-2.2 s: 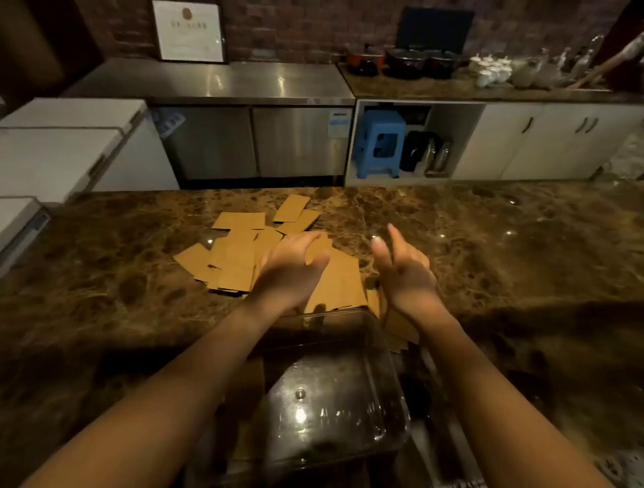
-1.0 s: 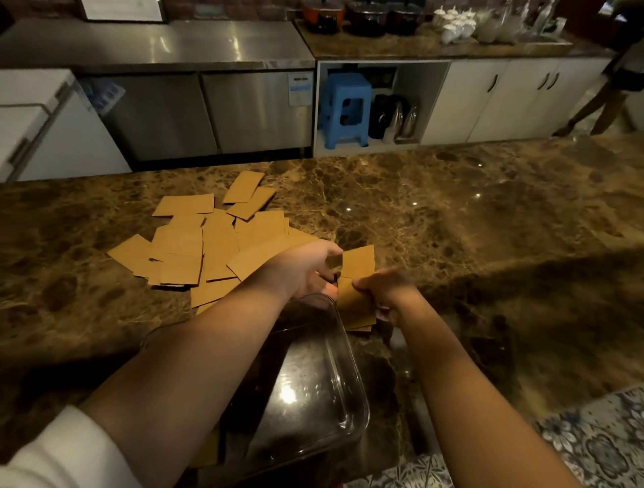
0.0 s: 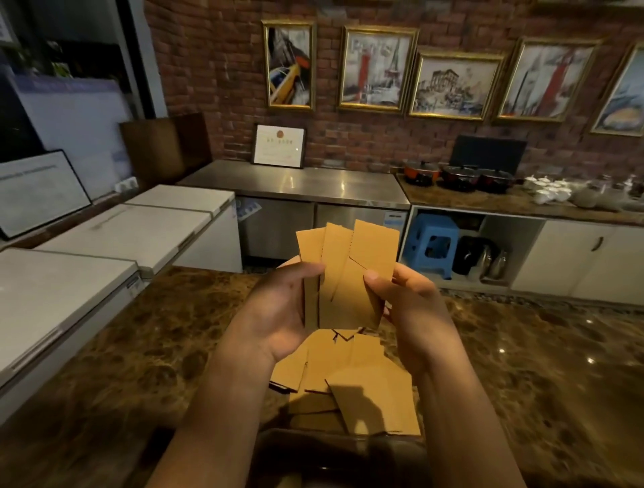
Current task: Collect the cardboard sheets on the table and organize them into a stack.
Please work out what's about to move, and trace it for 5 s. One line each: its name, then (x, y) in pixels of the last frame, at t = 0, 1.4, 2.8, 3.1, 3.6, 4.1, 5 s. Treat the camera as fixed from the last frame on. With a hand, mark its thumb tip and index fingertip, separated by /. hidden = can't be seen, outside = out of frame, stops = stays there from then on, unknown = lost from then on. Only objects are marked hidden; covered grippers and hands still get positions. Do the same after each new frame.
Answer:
stack of brown cardboard sheets: (345, 276) (350, 282) (306, 318) (309, 288) (323, 292) (324, 291) (329, 289)
few brown cardboard sheets: (372, 397) (372, 397) (373, 345) (378, 298) (395, 267) (371, 277) (373, 295)
left hand: (322, 267)/(343, 261) (350, 273)/(356, 265) (301, 302)/(306, 284) (307, 274)/(308, 252) (311, 263)/(327, 254) (307, 254)/(335, 253) (333, 300)/(326, 247)
right hand: (369, 270)/(357, 269) (347, 288)/(367, 244) (367, 336)/(367, 322) (380, 288)/(379, 278) (401, 258)/(407, 248) (372, 290)/(370, 270) (368, 283)/(363, 272)

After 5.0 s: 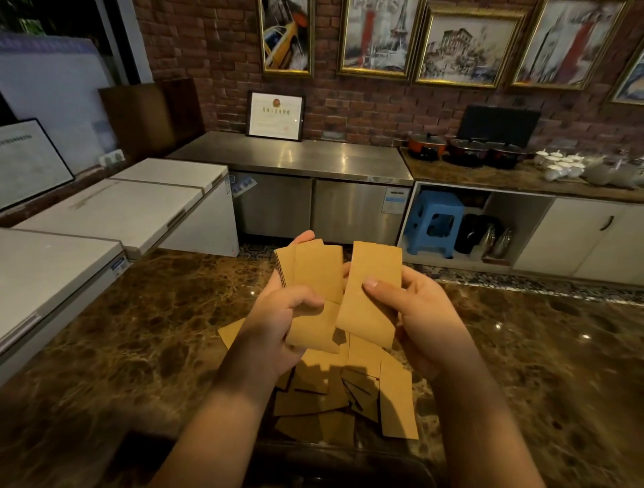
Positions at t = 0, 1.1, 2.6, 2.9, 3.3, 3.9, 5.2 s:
stack of brown cardboard sheets: (312, 295) (289, 323) (295, 320) (293, 322) (289, 315) (301, 303) (309, 309)
few brown cardboard sheets: (364, 357) (364, 357) (345, 329) (337, 326) (354, 303) (336, 313) (371, 307)
left hand: (321, 300)/(314, 236) (295, 301)/(303, 275) (295, 298)/(297, 279) (291, 300)/(292, 282) (281, 281)/(288, 270) (315, 284)/(313, 254) (305, 276)/(308, 260)
right hand: (363, 281)/(359, 266) (397, 332)/(403, 308) (341, 339)/(353, 333) (335, 340)/(348, 332) (364, 294)/(367, 288) (349, 330)/(340, 312) (370, 285)/(350, 284)

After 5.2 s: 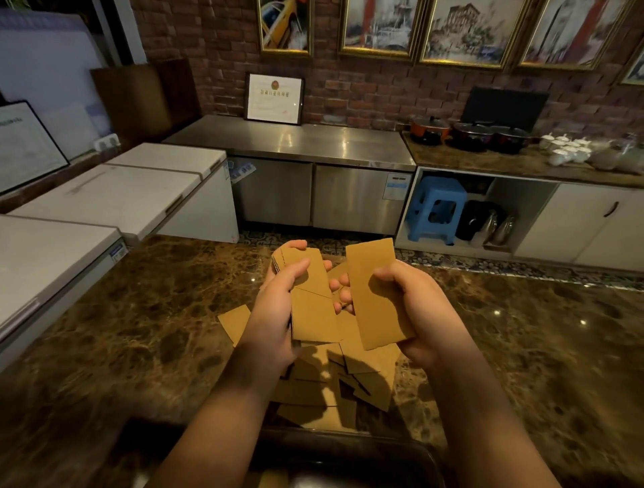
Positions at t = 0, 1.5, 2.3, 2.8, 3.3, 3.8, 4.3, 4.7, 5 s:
stack of brown cardboard sheets: (310, 295) (290, 296) (277, 296) (273, 298) (299, 307) (295, 298) (294, 292) (299, 309) (310, 303)
few brown cardboard sheets: hidden (350, 339) (327, 325) (353, 318) (342, 274) (329, 311) (379, 276) (334, 285) hidden
left hand: (306, 262)/(309, 245) (289, 263)/(292, 253) (273, 262)/(275, 251) (270, 263)/(271, 253) (298, 251)/(315, 261) (313, 286)/(314, 246) (292, 261)/(296, 236) (293, 250)/(327, 256) (317, 278)/(320, 249)
right hand: (374, 270)/(352, 269) (338, 339)/(382, 330) (303, 345)/(328, 323) (344, 312)/(361, 294) (344, 292)/(349, 274) (330, 326)/(324, 310) (382, 256)/(375, 242) (330, 307)/(329, 297) (335, 316)/(300, 305)

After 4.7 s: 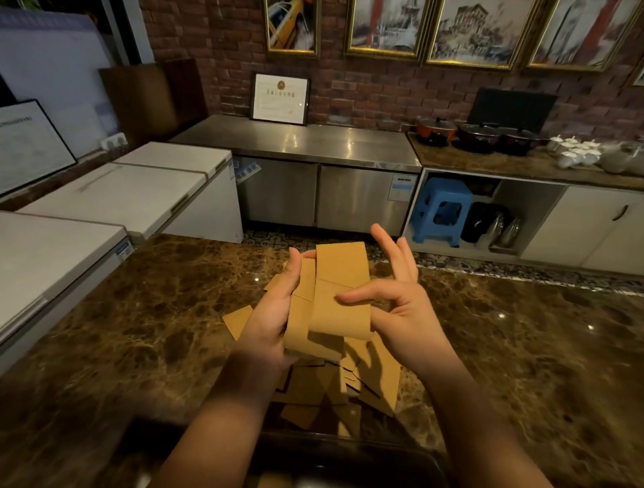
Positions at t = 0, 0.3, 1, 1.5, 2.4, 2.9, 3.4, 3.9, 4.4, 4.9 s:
stack of brown cardboard sheets: (305, 312) (316, 306) (272, 303) (277, 304) (291, 311) (285, 308) (304, 307) (299, 308) (319, 304) (367, 309)
few brown cardboard sheets: hidden hidden (356, 343) (347, 331) (338, 325) (369, 303) (349, 301) (355, 286) (329, 299) hidden
left hand: (299, 252)/(334, 259) (323, 281)/(326, 251) (273, 287)/(275, 256) (278, 287)/(277, 259) (276, 273)/(290, 262) (281, 277)/(287, 260) (316, 284)/(315, 256) (293, 260)/(307, 256) (304, 260)/(324, 252) (365, 298)/(358, 261)
right hand: (337, 310)/(336, 301) (342, 319)/(307, 308) (358, 360)/(403, 322) (334, 328)/(367, 326) (319, 334)/(340, 330) (365, 302)/(370, 290) (330, 298)/(338, 276) (355, 293)/(360, 278) (346, 305)/(325, 306) (389, 306)/(377, 298)

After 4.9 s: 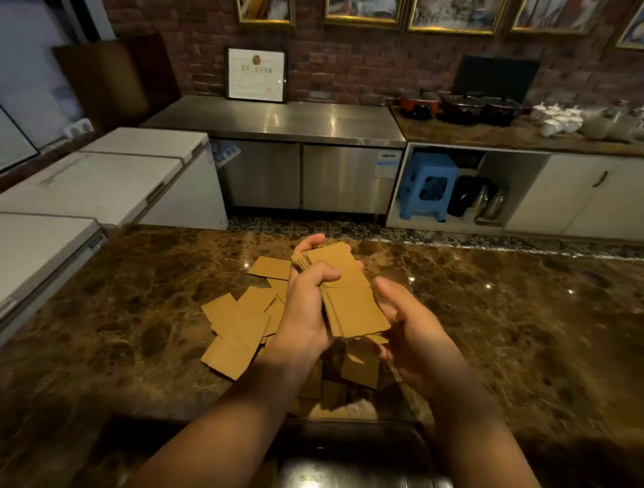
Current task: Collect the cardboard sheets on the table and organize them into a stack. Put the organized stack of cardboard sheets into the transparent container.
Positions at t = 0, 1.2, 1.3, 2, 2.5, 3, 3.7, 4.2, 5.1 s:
stack of brown cardboard sheets: (344, 290) (451, 367) (451, 365) (453, 371) (454, 369) (463, 309) (320, 363) (296, 398) outside
left hand: (342, 278)/(333, 240) (437, 330)/(445, 325) (435, 324)/(443, 318) (434, 332)/(449, 333) (431, 324)/(447, 332) (437, 321)/(420, 244) (297, 389)/(298, 321) (268, 437)/(269, 360) (185, 459)/(218, 412)
right hand: (367, 284)/(354, 277) (480, 357)/(489, 342) (481, 354)/(496, 338) (502, 367)/(497, 351) (442, 375)/(472, 353) (480, 342)/(480, 316) (303, 417)/(312, 351) (280, 457)/(308, 372) outside

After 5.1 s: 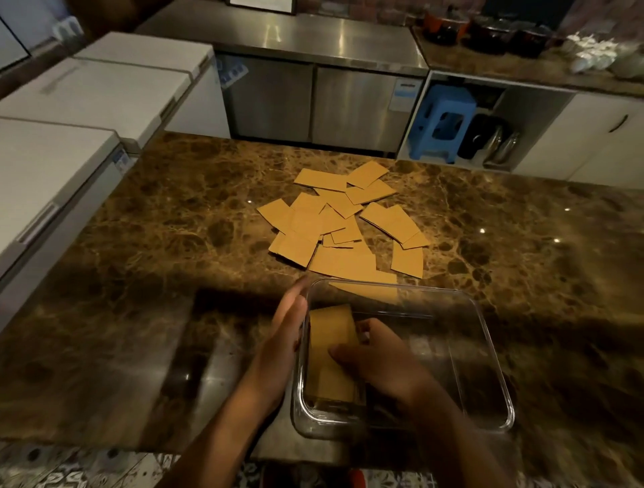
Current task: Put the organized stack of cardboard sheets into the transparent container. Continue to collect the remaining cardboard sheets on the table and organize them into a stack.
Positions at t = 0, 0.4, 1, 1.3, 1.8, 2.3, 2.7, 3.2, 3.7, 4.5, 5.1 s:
stack of brown cardboard sheets: (333, 357) (331, 356) (330, 320) stops
thin stack of brown cardboard sheets: (299, 234) (299, 234) (299, 234) (304, 234) (309, 226) (327, 169) (344, 160) (365, 160) (359, 159) (330, 198) (310, 220)
left hand: (305, 295)/(314, 273) (318, 301)/(315, 274) (280, 211)/(273, 206) (300, 211)/(295, 216) (299, 204)/(300, 211) (311, 144)/(315, 146) (320, 140)/(340, 138) (321, 144)/(331, 130) (338, 122)/(334, 110) (337, 168)/(336, 143) (309, 187)/(310, 174)
right hand: (326, 348)/(341, 337) (315, 354)/(310, 348) (366, 207)/(368, 223) (311, 206)/(324, 214) (305, 216)/(319, 207) (330, 167)/(332, 159) (361, 156)/(354, 149) (400, 133)/(395, 131) (382, 145)/(376, 141) (335, 180)/(343, 185) (379, 226)/(410, 215)

